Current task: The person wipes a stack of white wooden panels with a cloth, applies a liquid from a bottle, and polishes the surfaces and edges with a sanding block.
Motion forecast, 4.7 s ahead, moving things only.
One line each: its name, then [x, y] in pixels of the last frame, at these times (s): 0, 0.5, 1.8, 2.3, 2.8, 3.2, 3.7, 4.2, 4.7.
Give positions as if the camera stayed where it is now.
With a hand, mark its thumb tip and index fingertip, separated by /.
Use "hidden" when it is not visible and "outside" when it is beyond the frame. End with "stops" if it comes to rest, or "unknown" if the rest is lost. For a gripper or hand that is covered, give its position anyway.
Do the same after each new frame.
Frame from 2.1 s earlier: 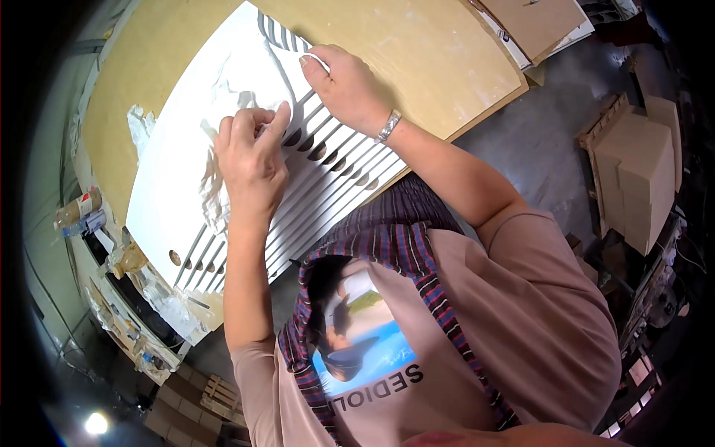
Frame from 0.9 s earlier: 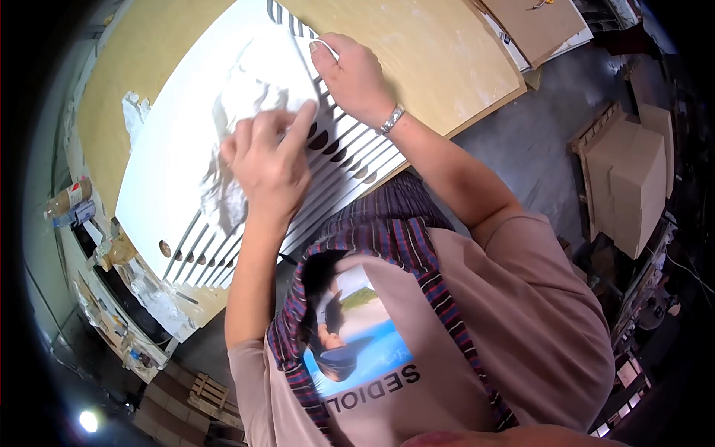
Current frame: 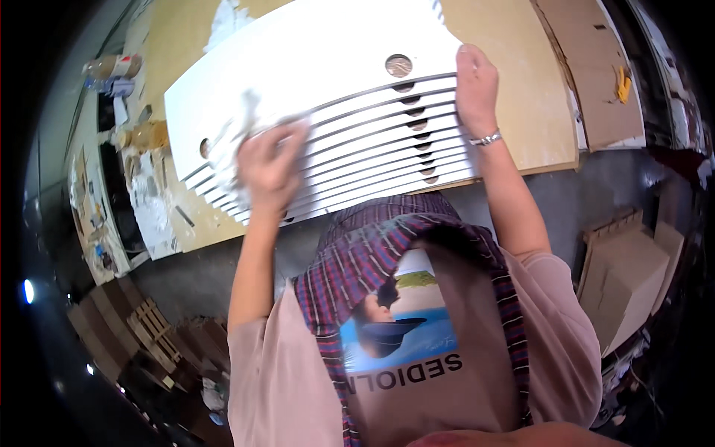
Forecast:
white wiping cloth: [240, 145] [199, 151] [203, 205] [175, 189] [278, 139] [309, 119] [289, 137] [308, 121] [233, 201]
left hand: [280, 158]/[299, 128] [215, 168]/[211, 143] [200, 184]/[195, 175] [208, 191]/[202, 182] [292, 151]/[312, 121] [316, 133]/[340, 110] [280, 147]/[307, 122] [296, 141]/[325, 118] [219, 180]/[225, 160]
right hand: [460, 48]/[452, 50] [464, 50]/[459, 58] [484, 47]/[476, 63] [482, 47]/[478, 64] [471, 45]/[467, 63] [464, 45]/[457, 60] [466, 46]/[460, 61] [458, 44]/[453, 59] [471, 48]/[465, 62]

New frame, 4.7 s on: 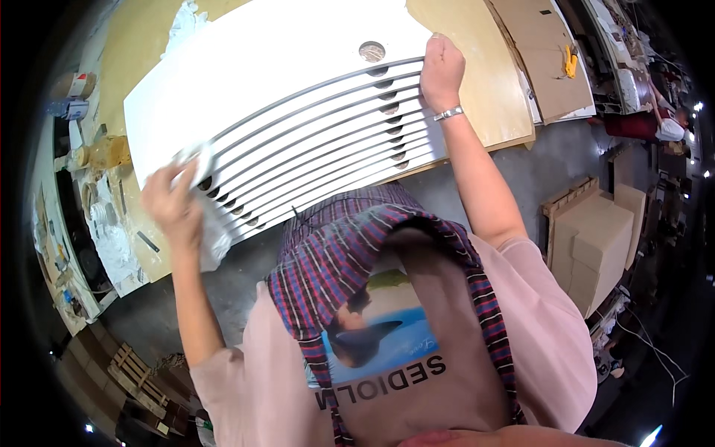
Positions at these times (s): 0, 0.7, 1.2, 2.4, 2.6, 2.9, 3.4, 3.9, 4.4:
white wiping cloth: [203, 207] [185, 250] stops
small pale gray folded sandpaper: hidden [108, 224] hidden [242, 159] [315, 122] [224, 174] [163, 218] [142, 219] [424, 65]
left hand: [185, 189]/[191, 164] [126, 233]/[124, 230] [117, 227]/[110, 230] [269, 152]/[254, 160] [311, 132]/[296, 135] [242, 172]/[228, 182] [170, 218]/[161, 230] [153, 208]/[142, 215] [423, 80]/[417, 68]
right hand: [434, 37]/[427, 51] [452, 37]/[446, 51] [457, 55]/[462, 42] [424, 38]/[421, 54] [418, 38]/[417, 56] [422, 40]/[420, 57] [430, 38]/[427, 55] [432, 36]/[431, 54] [441, 36]/[421, 51]

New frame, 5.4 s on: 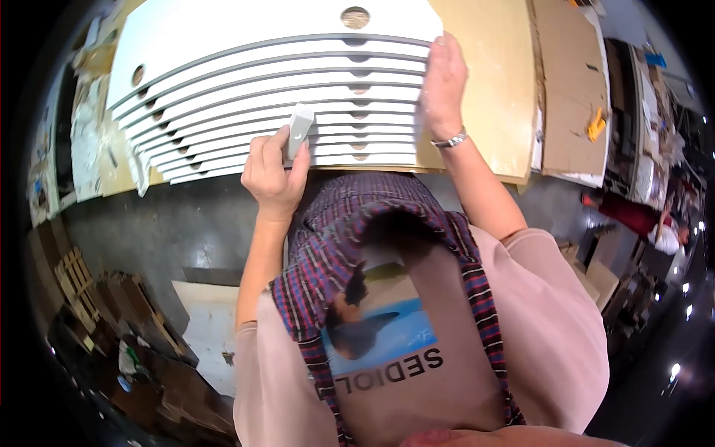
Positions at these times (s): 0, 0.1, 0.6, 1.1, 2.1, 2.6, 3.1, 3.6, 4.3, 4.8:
stack of white wooden panels: [268, 45] [268, 45] [268, 45] [268, 45] [285, 62] [272, 81] [280, 98] [281, 100] [303, 107] [297, 88]
small pale gray folded sandpaper: [299, 130] [240, 140] [118, 170] [105, 113] hidden hidden hidden hidden hidden hidden
left hand: [290, 139]/[278, 127] [245, 145]/[231, 140] [119, 173]/[112, 177] [105, 115]/[99, 116] outside/[188, 7] [183, 13]/[172, 42] [110, 62]/[128, 53] [144, 110]/[164, 106] [165, 142]/[170, 132] [184, 175]/[176, 158]
right hand: [438, 39]/[431, 32] [439, 38]/[431, 32] [451, 40]/[441, 45] [492, 66]/[480, 63] outside outside [465, 2]/[461, 12] [434, 49]/[420, 58] [458, 81]/[441, 83] [421, 154]/[435, 128]

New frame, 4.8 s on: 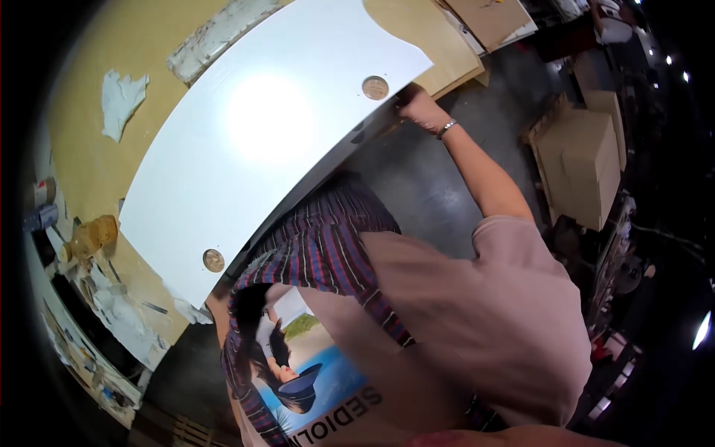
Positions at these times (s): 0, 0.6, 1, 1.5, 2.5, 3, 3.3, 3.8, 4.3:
stack of white wooden panels: [263, 140] [258, 135] [264, 137] [281, 152] [305, 161] [295, 157] [284, 160] stops
dark gray sanding block: [123, 211] [123, 211] [123, 211] [123, 211] [123, 211] [123, 211] [123, 211] [123, 211] [141, 220]
left hand: [230, 275]/[212, 268] [229, 263]/[209, 255] [229, 270]/[208, 260] [233, 281]/[213, 273] [128, 218]/[151, 200] [126, 201]/[130, 190] [157, 182]/[158, 176] [163, 173]/[162, 176] [132, 224]/[133, 207]
right hand: [395, 109]/[387, 83] [387, 117]/[397, 82] [384, 117]/[396, 84] [393, 108]/[393, 90] [422, 138]/[422, 123] [416, 154]/[430, 141] [307, 194]/[308, 178] [256, 188]/[261, 167] [249, 181]/[255, 155]

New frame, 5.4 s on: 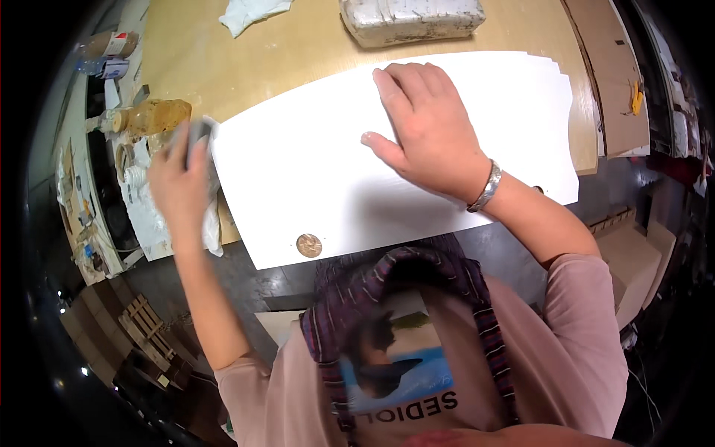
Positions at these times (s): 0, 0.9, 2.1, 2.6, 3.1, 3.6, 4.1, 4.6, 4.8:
small pale gray folded sandpaper: hidden hidden hidden hidden hidden [156, 186] [308, 78] [324, 89] [195, 156]
dark gray sanding block: [198, 141] [299, 101] [303, 115] [202, 140] [246, 91] stops
left hand: [222, 140]/[209, 117] [296, 124]/[282, 91] [286, 147]/[295, 107] [207, 156]/[208, 123] [220, 119]/[212, 105] [163, 174]/[153, 186] [319, 105]/[305, 72] [309, 108]/[298, 83] [205, 160]/[192, 146]
right hand: [375, 134]/[383, 76] [379, 140]/[385, 77] [378, 140]/[380, 79] [381, 138]/[386, 79] [390, 129]/[386, 76] [391, 127]/[384, 75] [379, 130]/[382, 78] stops

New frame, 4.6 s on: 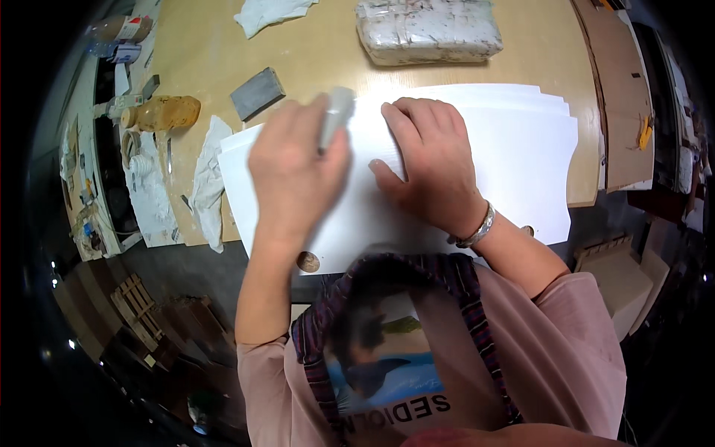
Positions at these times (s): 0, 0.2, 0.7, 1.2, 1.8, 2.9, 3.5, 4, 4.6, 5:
stack of white wooden panels: [402, 173] [402, 173] [402, 173] [402, 173] [402, 173] [402, 173] [402, 173] [402, 173] [402, 173] [400, 153]
small pale gray folded sandpaper: [335, 117] [206, 157] [218, 164] [229, 126] [242, 130] [209, 158] [179, 170] hidden hidden hidden
left hand: [319, 131]/[311, 104] [215, 164]/[204, 148] [205, 170]/[194, 152] [232, 133]/[220, 109] [241, 138]/[224, 113] [213, 166]/[199, 147] [182, 172]/[171, 172] [174, 141]/[168, 138] [235, 114]/[243, 93] [234, 126]/[258, 116]
right hand: [385, 163]/[393, 111] [385, 162]/[394, 110] [388, 162]/[392, 108] [376, 165]/[392, 105] [376, 172]/[393, 113] [390, 169]/[394, 107] [399, 152]/[400, 103] [412, 147]/[407, 101] [400, 144]/[405, 104] [404, 131]/[418, 97]

